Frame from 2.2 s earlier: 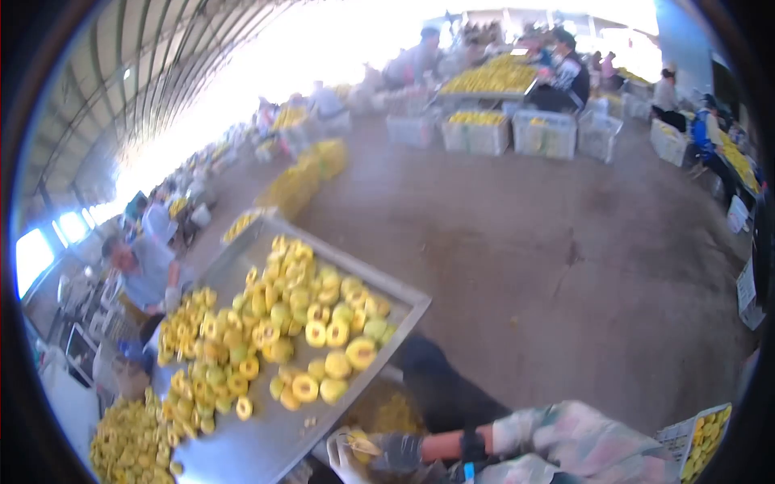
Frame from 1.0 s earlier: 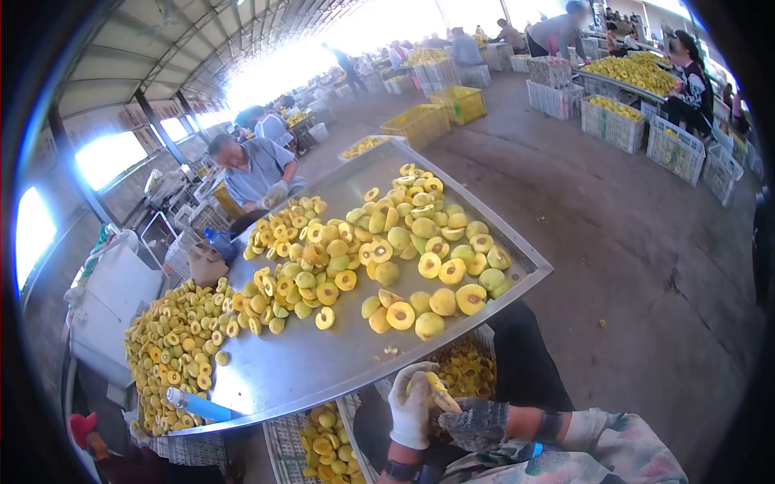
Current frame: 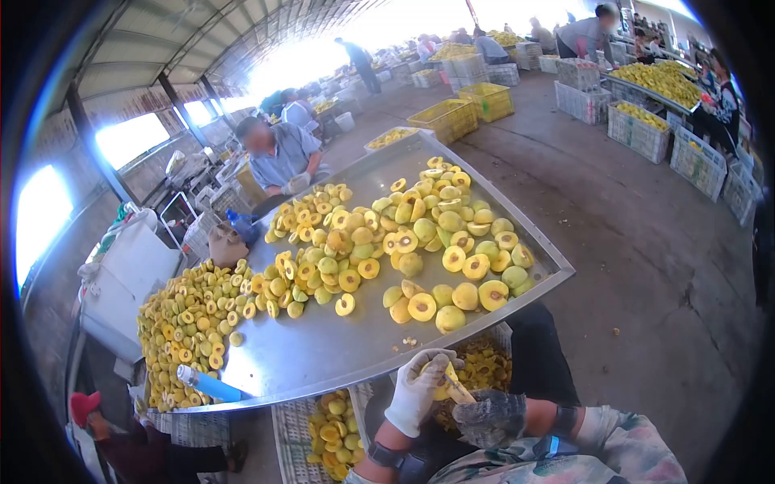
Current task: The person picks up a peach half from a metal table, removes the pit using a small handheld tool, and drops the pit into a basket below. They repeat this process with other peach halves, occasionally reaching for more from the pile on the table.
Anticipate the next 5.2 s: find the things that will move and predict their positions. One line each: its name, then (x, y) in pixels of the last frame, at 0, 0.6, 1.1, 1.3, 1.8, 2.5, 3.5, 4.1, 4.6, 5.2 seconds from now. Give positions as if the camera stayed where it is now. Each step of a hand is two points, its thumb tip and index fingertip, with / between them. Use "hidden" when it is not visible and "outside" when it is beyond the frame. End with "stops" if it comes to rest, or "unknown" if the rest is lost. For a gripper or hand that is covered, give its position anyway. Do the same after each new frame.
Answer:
wooden-handled pitting tool: (459, 391) (454, 400) (455, 399) (458, 383) (468, 391) (476, 398) (475, 376) (439, 374) (436, 403) (444, 397)
yellow peach half: (441, 379) (435, 391) (446, 387) (456, 378) hidden hidden hidden hidden hidden hidden
yellow peach half: (401, 311) (401, 311) (401, 311) (401, 311) (401, 311) (401, 311) (393, 323) (413, 369) (430, 379) (429, 384)
left hand: (446, 361)/(454, 358) (431, 368)/(448, 370) (445, 372)/(453, 365) (448, 361)/(455, 359) unknown
right hand: (471, 403)/(457, 414) (470, 408)/(451, 415) (461, 412)/(444, 413) (475, 419)/(453, 422) unknown

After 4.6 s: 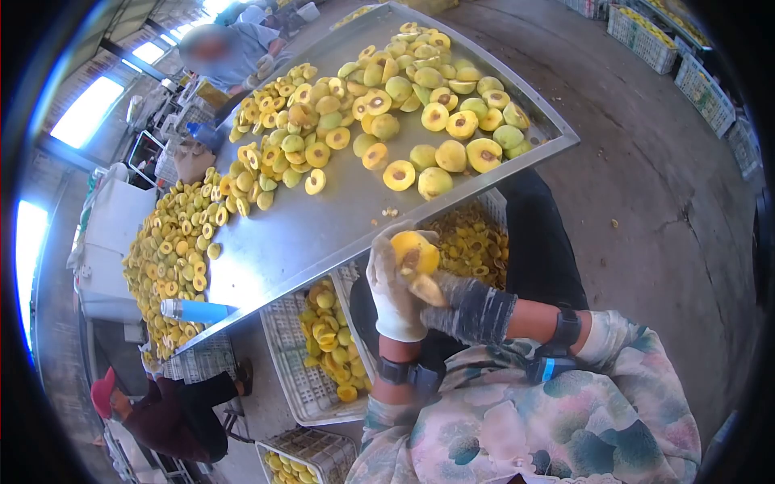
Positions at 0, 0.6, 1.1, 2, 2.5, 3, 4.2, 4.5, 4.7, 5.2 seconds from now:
wooden-handled pitting tool: (424, 287) (434, 278) (445, 287) (478, 267) (491, 260) (446, 214) (446, 259) (434, 299) (455, 251) (444, 281)
yellow peach half: (413, 254) (412, 261) (433, 259) hidden hidden hidden hidden hidden hidden hidden
yellow peach half: (375, 156) (375, 156) (375, 156) (375, 156) (382, 168) (382, 212) (436, 252) (420, 255) (409, 258) (410, 263)
left hand: (371, 242)/(403, 227) (388, 253)/(399, 233) (412, 242)/(431, 230) (316, 204)/(291, 182) (388, 167)/(368, 161) (361, 200)/(384, 196) (416, 260)/(426, 239) (393, 240)/(412, 229) (373, 249)/(397, 229) (370, 257)/(396, 237)
right hand: (420, 314)/(410, 288) (428, 307)/(422, 281) (460, 300)/(437, 309) (473, 283)/(472, 286) (486, 276)/(484, 279) (438, 237)/(438, 230) (431, 271)/(415, 242) (437, 317)/(422, 302) (444, 289)/(438, 252) (439, 313)/(440, 300)

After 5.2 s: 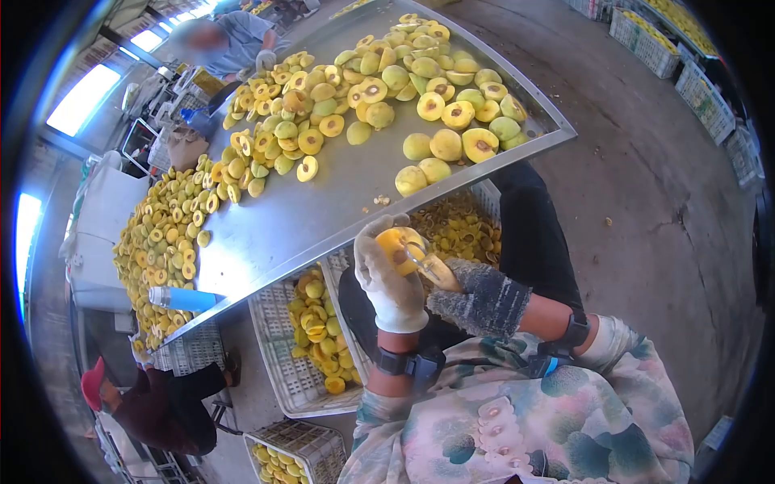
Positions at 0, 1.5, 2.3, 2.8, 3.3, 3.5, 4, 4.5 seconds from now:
wooden-handled pitting tool: (436, 270) (438, 275) (439, 278) (467, 268) (465, 242) (436, 240) (420, 256) (428, 254)
yellow peach half: (401, 249) (428, 247) (349, 270) hidden hidden hidden hidden hidden
yellow peach half: (411, 181) (411, 181) (411, 181) (411, 181) (381, 185) (387, 214) (402, 240) (409, 240)
left hand: (360, 242)/(387, 223) (408, 226)/(427, 230) (320, 259)/(341, 251) (386, 191)/(360, 168) (362, 174)/(376, 163) (355, 202)/(385, 191) (374, 226)/(392, 217) (378, 232)/(395, 218)
right hand: (430, 302)/(431, 289) (441, 289)/(427, 299) (441, 292)/(441, 301) (466, 280)/(465, 284) (465, 258)/(457, 258) (433, 261)/(422, 261) (414, 282)/(413, 272) (423, 281)/(412, 275)

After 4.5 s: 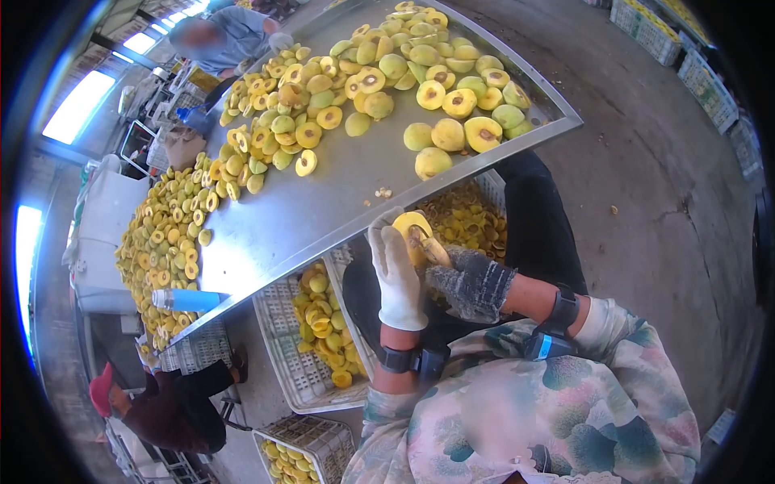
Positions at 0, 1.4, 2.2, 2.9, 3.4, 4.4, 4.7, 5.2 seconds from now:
wooden-handled pitting tool: (432, 249) (443, 262) (460, 283) (483, 257) (451, 236) (433, 271) (435, 273) (441, 272)
yellow peach half: (412, 236) (433, 242) (343, 284) hidden hidden hidden hidden hidden
yellow peach half: (434, 163) (434, 163) (434, 163) (433, 155) (389, 201) (402, 250) (406, 252) (410, 253)
left hand: (380, 229)/(397, 213) (406, 222)/(416, 218) (323, 268)/(326, 264) (447, 161)/(415, 145) (350, 194)/(391, 177) (394, 255)/(403, 221) (397, 251)/(407, 221) (402, 246)/(419, 220)
right hand: (427, 277)/(416, 271) (439, 287)/(434, 279) (459, 306)/(464, 299) (480, 278)/(480, 277) (451, 265)/(447, 256) (426, 296)/(415, 275) (427, 301)/(414, 278) (436, 302)/(421, 279)

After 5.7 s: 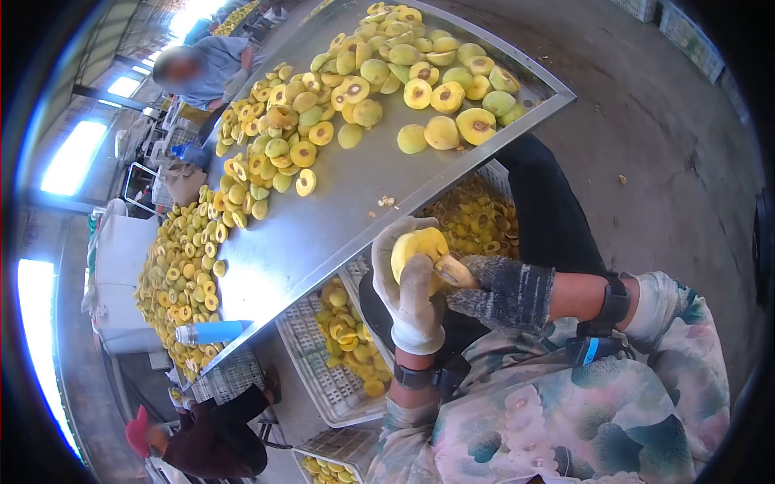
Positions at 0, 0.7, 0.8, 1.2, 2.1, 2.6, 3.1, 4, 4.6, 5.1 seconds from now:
wooden-handled pitting tool: (453, 271) (451, 255) (452, 257) (461, 269) (467, 269) (469, 270) (473, 268) (475, 276) (465, 265) (483, 254)
yellow peach half: (419, 258) (419, 242) (420, 243) (427, 251) (437, 254) (441, 258) (448, 252) (459, 258) (408, 253) hidden
left hand: (413, 259)/(405, 223) (411, 246)/(407, 214) (420, 251)/(411, 215) (436, 267)/(429, 222) (425, 253)/(438, 219) (424, 251)/(458, 228) (441, 246)/(445, 224) (441, 243)/(457, 233) (384, 266)/(373, 251) (265, 243)/(242, 243)
right hand: (449, 300)/(437, 285) (446, 286)/(440, 265) (446, 289)/(439, 268) (452, 299)/(443, 281) (472, 304)/(467, 309) (479, 283)/(466, 296) (484, 282)/(469, 295) (493, 280)/(479, 297) (490, 274)/(481, 285) (486, 271)/(485, 279)

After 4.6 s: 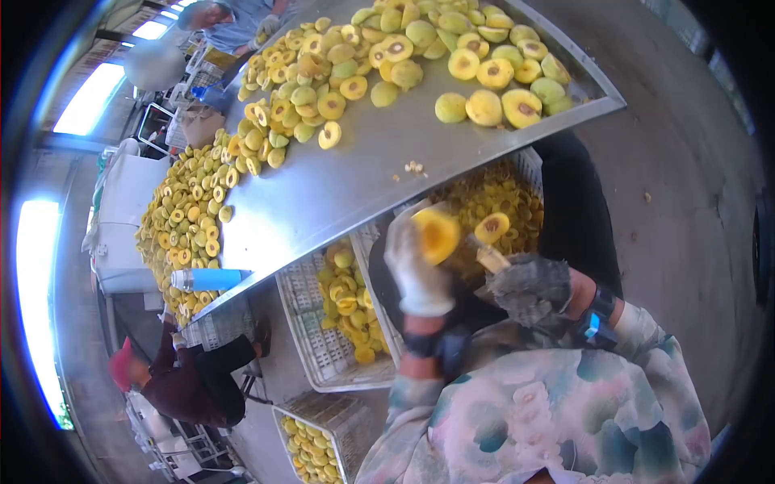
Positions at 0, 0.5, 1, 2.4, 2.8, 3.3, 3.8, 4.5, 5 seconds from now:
wooden-handled pitting tool: (489, 258) (504, 249) (512, 236) (470, 259) (475, 262) (474, 268) (486, 254) (503, 247) (509, 232)
yellow peach half: (329, 134) (329, 134) (368, 143) (456, 247) (455, 245) (463, 250) (405, 236) hidden hidden
greenish-yellow peach half: (451, 108) (451, 108) (451, 108) (451, 108) (451, 108) (451, 108) (451, 108) (451, 108) (394, 147)
left hand: (405, 243)/(394, 225) (279, 199)/(254, 196) (376, 146)/(357, 134) (425, 228)/(441, 213) (417, 232)/(428, 220) (433, 209)/(461, 206) (366, 215)/(397, 200) (451, 138)/(439, 100) (397, 155)/(394, 144)
right hand: (513, 272)/(502, 282) (504, 267)/(502, 275) (509, 252)/(509, 263) (465, 292)/(459, 275) (465, 293)/(460, 277) (493, 294)/(470, 295) (499, 274)/(480, 279) (501, 269)/(498, 278) (502, 252)/(497, 255)

